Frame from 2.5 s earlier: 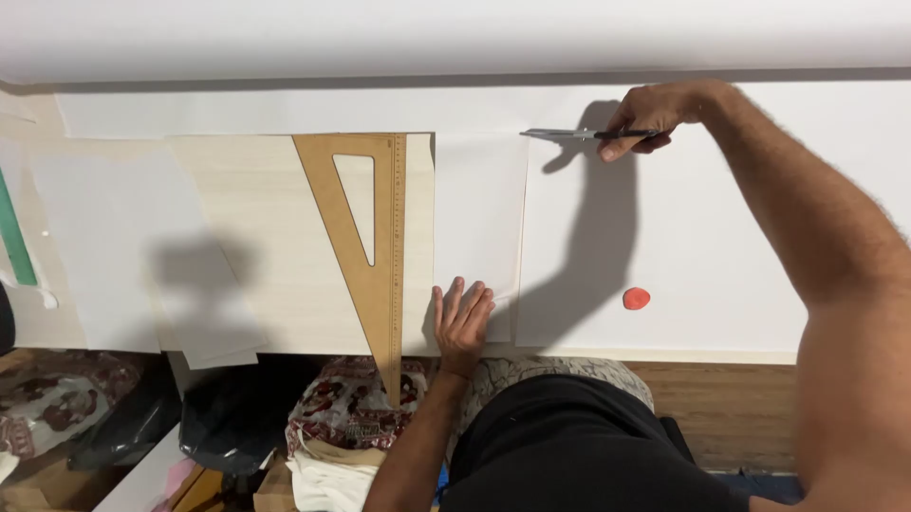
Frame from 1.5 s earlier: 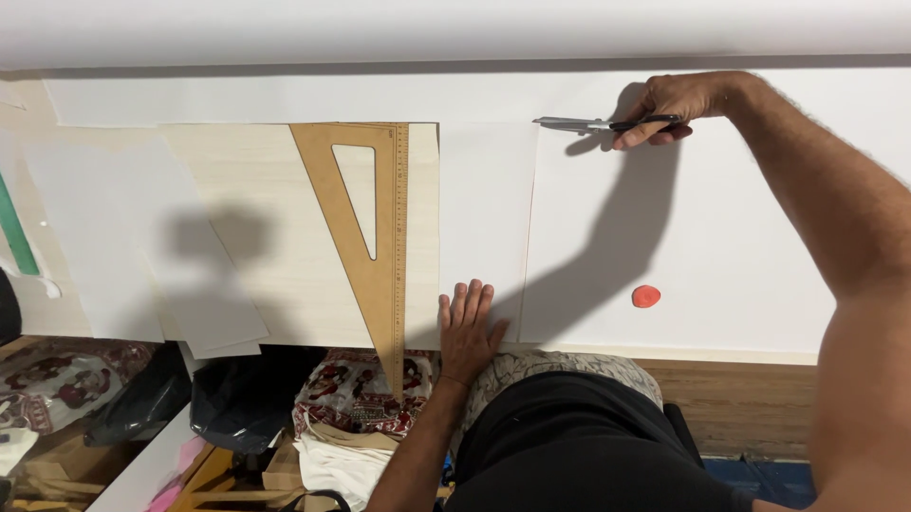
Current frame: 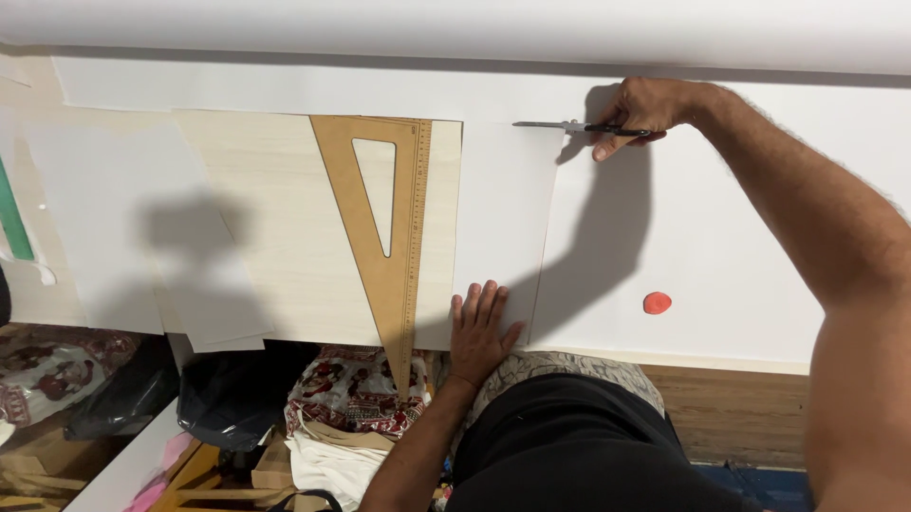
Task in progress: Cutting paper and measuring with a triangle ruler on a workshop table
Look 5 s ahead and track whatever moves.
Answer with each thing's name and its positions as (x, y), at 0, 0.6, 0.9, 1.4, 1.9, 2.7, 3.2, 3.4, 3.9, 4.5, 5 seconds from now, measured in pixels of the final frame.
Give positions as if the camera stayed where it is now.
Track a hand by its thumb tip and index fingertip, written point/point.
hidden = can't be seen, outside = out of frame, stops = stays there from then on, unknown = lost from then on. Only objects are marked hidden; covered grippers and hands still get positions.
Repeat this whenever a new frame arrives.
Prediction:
black-handled scissors: (585, 128) (555, 126) (539, 124) (528, 120) (647, 221) (482, 279) (477, 275) (461, 302) stops
white paper strip: (503, 230) (503, 230) (503, 230) (503, 230) (454, 294) (146, 291) (149, 302) (149, 302) (170, 265) (220, 298) (278, 264)
left hand: (523, 324)/(503, 288) (524, 324)/(506, 288) (522, 322)/(505, 288) (534, 352)/(511, 298) (397, 339)/(407, 320) (272, 368)/(202, 336) (269, 448)/(252, 427) (230, 416)/(206, 400) (263, 331)/(264, 319) (307, 380)/(304, 379) (294, 323)/(285, 311)
right hand: (595, 162)/(622, 154) (563, 162)/(601, 146) (543, 159)/(587, 135) (531, 157)/(555, 150) (655, 275)/(643, 241) (461, 324)/(480, 303) (458, 327)/(473, 312) (418, 356)/(429, 336) (410, 400)/(422, 383) (321, 316)/(328, 304) (346, 313)/(357, 289)

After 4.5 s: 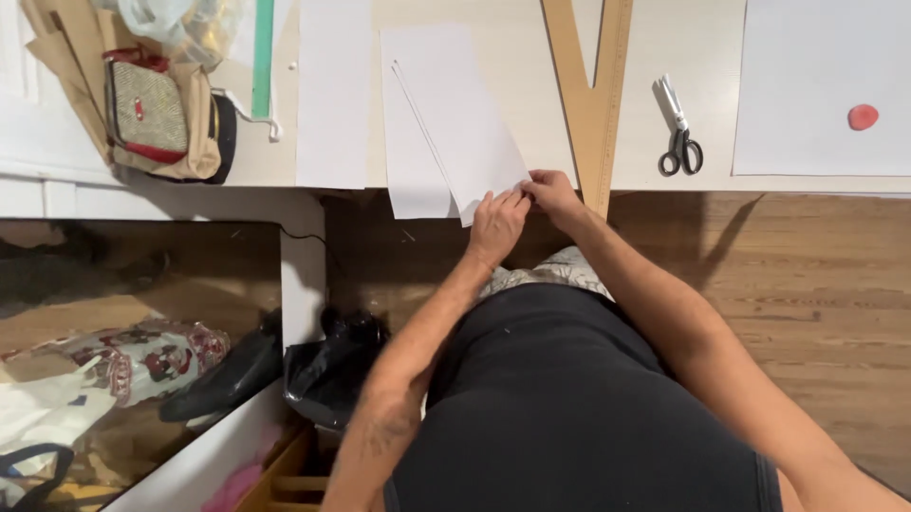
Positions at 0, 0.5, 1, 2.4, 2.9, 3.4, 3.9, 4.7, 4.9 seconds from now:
wooden triangle ruler: (589, 68) (589, 68) (589, 68) (589, 68) (589, 68) (556, 111) (702, 122) (738, 95) (743, 94)
white paper strip: (458, 121) (492, 117) (497, 125) (433, 85) (420, 88) stops
left hand: (530, 206)/(528, 204) (484, 199)/(473, 192) (488, 206)/(473, 184) (416, 170)/(392, 150) (438, 168)/(420, 143) (560, 150)/(557, 159) (698, 164)/(684, 158) (756, 50)/(749, 13) (755, 33)/outside
right hand: (519, 179)/(519, 177) (544, 174)/(552, 155) (551, 180)/(548, 162) (476, 174)/(484, 152) (598, 208)/(593, 224) (626, 260)/(619, 253) (747, 276)/(740, 268) (766, 242)/(755, 236) (774, 243)/(756, 238)

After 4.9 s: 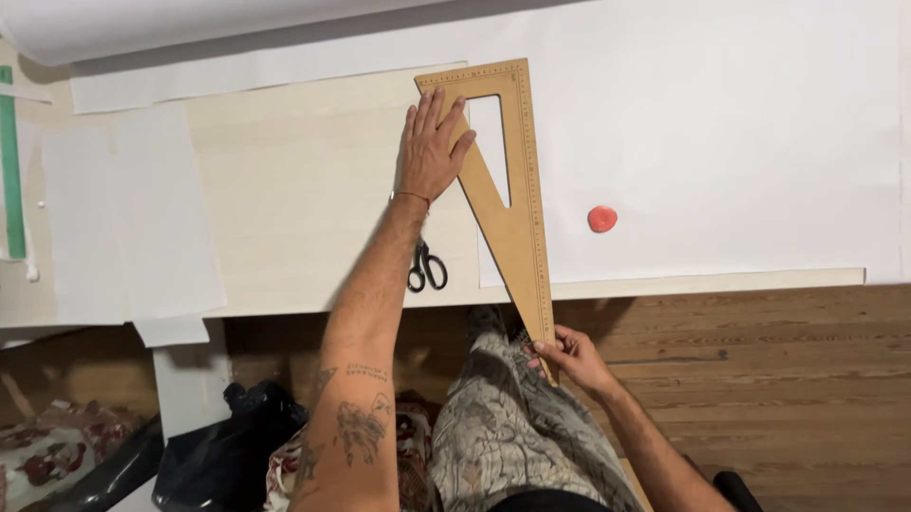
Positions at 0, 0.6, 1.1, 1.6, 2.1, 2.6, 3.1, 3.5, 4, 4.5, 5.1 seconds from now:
red tailor's chalk: (602, 219) (602, 219) (602, 219) (602, 219) (596, 215) (594, 217) (592, 218) (601, 218) (611, 221) (606, 208) (515, 27)
left hand: (471, 133)/(461, 97) (481, 131)/(461, 85) (483, 125)/(456, 76) (484, 127)/(456, 72) (473, 132)/(452, 75) (483, 140)/(453, 76) (486, 143)/(455, 76) (486, 142)/(455, 75) (484, 129)/(453, 67) stops
right hand: (536, 346)/(529, 336) (537, 348)/(530, 349) (616, 220)/(637, 189) (593, 230)/(614, 196) (590, 227)/(606, 202) (587, 228)/(606, 206) (581, 230)/(603, 208) (597, 222)/(613, 215) (605, 231)/(612, 218) (597, 205)/(602, 206) (518, 30)/(519, 17)

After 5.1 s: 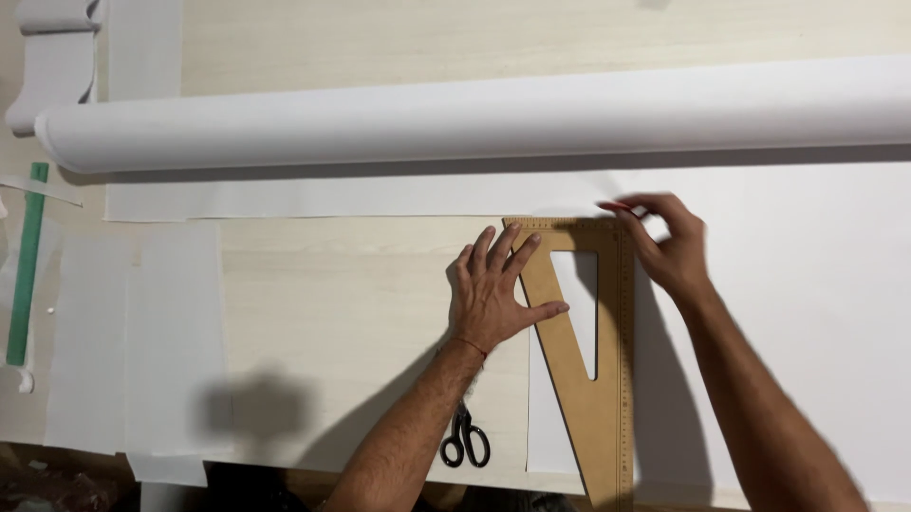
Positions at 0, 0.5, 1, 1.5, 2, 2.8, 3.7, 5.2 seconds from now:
red tailor's chalk: (615, 208) (545, 210) (549, 218) (527, 220) (622, 190) (533, 212) (627, 209) (562, 214)
right hand: (618, 211)/(621, 198) (552, 220)/(547, 210) (568, 227)/(562, 217) (545, 225)/(541, 219) (618, 199)/(631, 190) (544, 214)/(544, 204) (640, 215)/(639, 208) (570, 219)/(563, 211)

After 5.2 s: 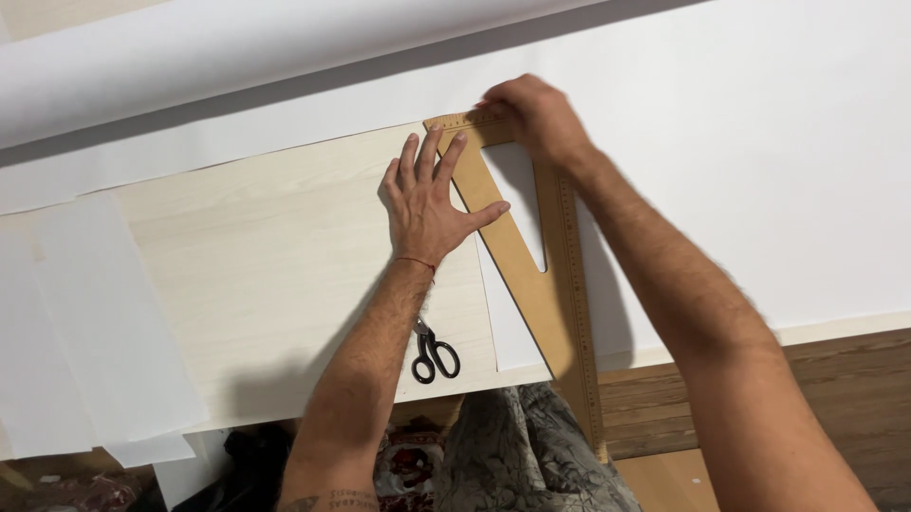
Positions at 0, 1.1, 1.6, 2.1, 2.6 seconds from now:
wooden triangle ruler: (531, 247) (530, 242) (523, 229) stops
red tailor's chalk: (484, 104) (588, 66) (443, 89) (463, 85) (597, 68)
right hand: (493, 107)/(484, 100) (595, 70)/(597, 57) (456, 99)/(449, 88) (480, 99)/(468, 97) (598, 81)/(613, 67)

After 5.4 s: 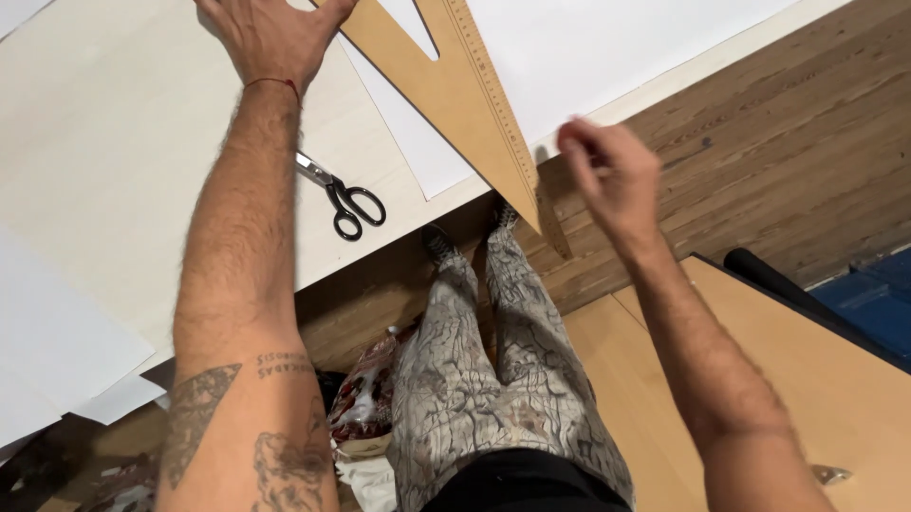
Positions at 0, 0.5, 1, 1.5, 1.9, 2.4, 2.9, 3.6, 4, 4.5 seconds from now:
black-handled scissors: (332, 185) (332, 185) (222, 237) (347, 251) (613, 196) (616, 189) (557, 193) (576, 213) (567, 204) (559, 201)
wooden triangle ruler: hidden (284, 107) (258, 117) stops
red tailor's chalk: (569, 137) (421, 182) (271, 115) stops
right hand: (567, 144)/(567, 131) (424, 193)/(426, 161) (293, 153)/(292, 110) (525, 322)/(512, 300) (622, 284)/(612, 248) (631, 259)/(633, 229) (583, 264)/(566, 217) (560, 243)/(586, 251) (550, 242)/(581, 248) (539, 236)/(564, 245)

